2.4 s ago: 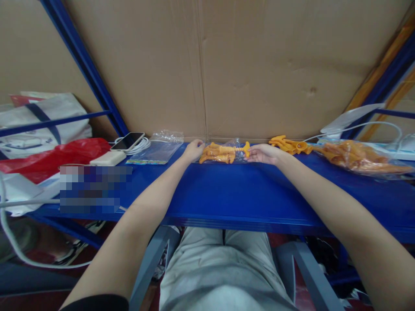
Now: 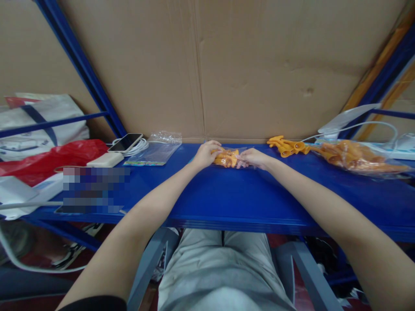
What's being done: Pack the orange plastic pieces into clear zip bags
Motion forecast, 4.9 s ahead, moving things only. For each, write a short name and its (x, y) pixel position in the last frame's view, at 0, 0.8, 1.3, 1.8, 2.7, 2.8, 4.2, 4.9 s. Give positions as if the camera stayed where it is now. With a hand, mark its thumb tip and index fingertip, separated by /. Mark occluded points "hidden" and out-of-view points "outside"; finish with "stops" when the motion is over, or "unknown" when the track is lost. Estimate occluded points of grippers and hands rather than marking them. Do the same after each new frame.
clear zip bag of orange pieces: (226, 157) (224, 157) (222, 157) (222, 156) (218, 155) (218, 155) (227, 166) (227, 170)
left hand: (219, 151)/(223, 152) (219, 154)/(222, 156) (219, 154)/(224, 155) (217, 155)/(222, 158) (200, 142)/(201, 148) (201, 143)/(201, 150) (210, 150)/(210, 152) (213, 153)/(211, 154)
right hand: (231, 156)/(237, 163) (235, 159)/(236, 159) (232, 162)/(233, 163) (236, 155)/(236, 160) (234, 159)/(235, 160) (236, 158)/(238, 160) (242, 149)/(245, 147) (241, 151)/(242, 151)

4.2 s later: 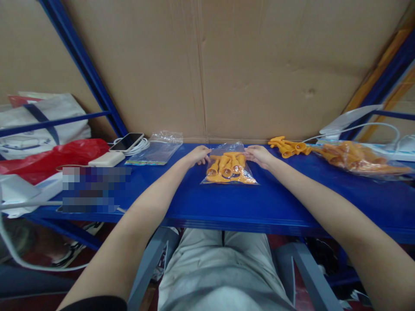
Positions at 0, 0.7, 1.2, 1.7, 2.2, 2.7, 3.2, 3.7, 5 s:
clear zip bag of orange pieces: (228, 166) (228, 170) (227, 167) (228, 167) (228, 170) (228, 169) (228, 168) (229, 167) (230, 181)
left hand: (211, 150)/(211, 152) (214, 153)/(212, 154) (210, 152)/(208, 150) (210, 151)/(208, 149) (212, 154)/(213, 152) (206, 155)/(213, 154) (205, 154)/(212, 158) (208, 151)/(216, 154) (227, 163)/(227, 167)
right hand: (243, 149)/(246, 147) (242, 151)/(243, 152) (245, 152)/(246, 151) (243, 152)/(247, 150) (245, 155)/(246, 151) (247, 155)/(246, 155) (248, 155)/(246, 157) (237, 153)/(246, 152) (236, 166)/(243, 169)

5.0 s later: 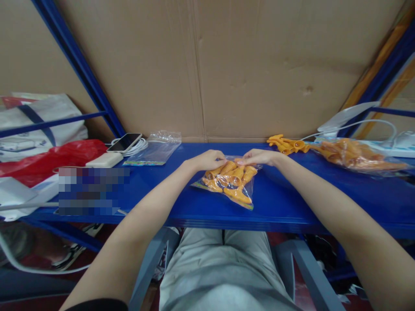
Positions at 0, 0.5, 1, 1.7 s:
clear zip bag of orange pieces: (229, 180) (231, 170) (236, 160) (237, 161)
left hand: (226, 161)/(226, 166) (229, 156)/(230, 154) (230, 163)/(228, 150) (232, 164)/(230, 151)
right hand: (235, 165)/(242, 167) (235, 154)/(246, 155) (246, 153)/(251, 155) (244, 149)/(241, 149)

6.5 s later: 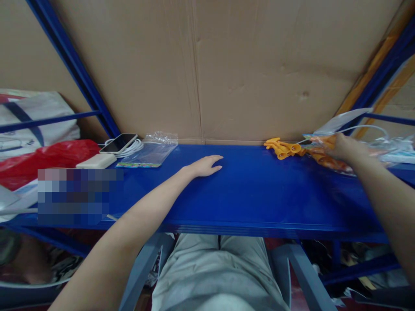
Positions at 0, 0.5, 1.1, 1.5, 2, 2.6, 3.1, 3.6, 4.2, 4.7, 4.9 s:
clear zip bag with green header: (150, 151) (150, 151) (150, 151) (150, 151) (150, 150) (169, 152) (195, 148) (210, 150) (223, 153) (219, 151) (218, 152)
left hand: (221, 167)/(223, 157) (221, 166)/(223, 157) (221, 166)/(223, 158) (211, 157)/(212, 151) (177, 154)/(168, 148) (187, 160)/(188, 157) (198, 164)/(209, 159) (206, 168)/(223, 163) (201, 160)/(214, 153) (210, 161)/(211, 154) (211, 161)/(212, 154)
right hand: (317, 147)/(333, 139) (311, 150)/(329, 133) (305, 142)/(321, 131) (291, 139)/(292, 130) (263, 155)/(262, 154) (263, 155)/(262, 157) (263, 155)/(261, 156) (263, 155)/(262, 156) (263, 155)/(262, 156) (264, 154)/(263, 153) (271, 149)/(272, 147)

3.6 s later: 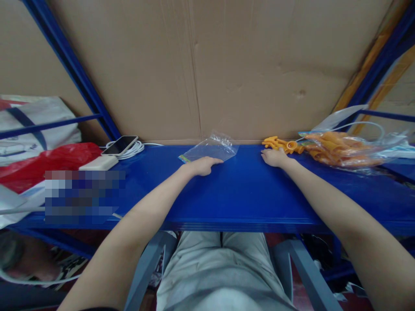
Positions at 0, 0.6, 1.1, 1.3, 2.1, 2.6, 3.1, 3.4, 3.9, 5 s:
clear zip bag with green header: (210, 150) (222, 152) (218, 151) (218, 152) (218, 152) (218, 152) (218, 152) (218, 152) (218, 151) (203, 154)
orange plastic piece: hidden hidden hidden (273, 141) (264, 141) (268, 141) (249, 142) (251, 148) (250, 150) (241, 153)
left hand: (206, 168)/(223, 163) (201, 160)/(214, 153) (210, 161)/(211, 154) (211, 161)/(212, 154) (213, 159)/(214, 156) (212, 160)/(214, 157) (213, 160)/(214, 156) (213, 160)/(215, 156) (213, 160)/(215, 156) (226, 164)/(230, 163)
right hand: (262, 154)/(261, 154) (262, 154)/(261, 155) (263, 153)/(261, 152) (270, 148)/(270, 145) (267, 142)/(269, 138) (269, 134)/(272, 134) (251, 139)/(254, 136) (252, 146)/(253, 141) (255, 148)/(254, 144) (245, 150)/(246, 148)

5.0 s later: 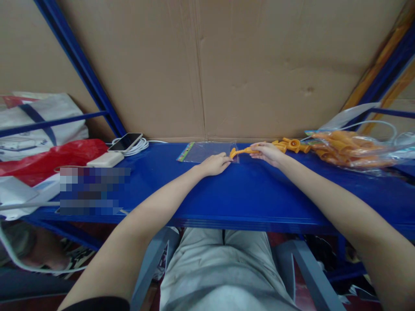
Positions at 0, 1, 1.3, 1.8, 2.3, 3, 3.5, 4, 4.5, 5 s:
clear zip bag with green header: (207, 152) (205, 150) (205, 151) (210, 148) (215, 149) (220, 151) (214, 151) stops
orange plastic piece: (245, 151) (241, 152) (241, 152) (241, 150) (238, 155) (231, 156) (214, 153) (205, 153) (201, 152) (200, 155)
left hand: (230, 163)/(234, 162) (229, 158)/(227, 157) (229, 157)/(222, 159) (231, 159)/(229, 155) (233, 161)/(237, 152) (199, 156)/(193, 159) (190, 154)/(192, 158) (193, 154)/(194, 145) (195, 148)/(193, 144) (191, 150)/(189, 146)
right hand: (249, 149)/(250, 146) (244, 151)/(244, 148) (244, 151)/(244, 148) (244, 150)/(245, 147) (240, 159)/(240, 152) (236, 161)/(233, 160) (218, 157)/(216, 156) (211, 156)/(209, 155) (210, 156)/(204, 145) (264, 144)/(262, 138)

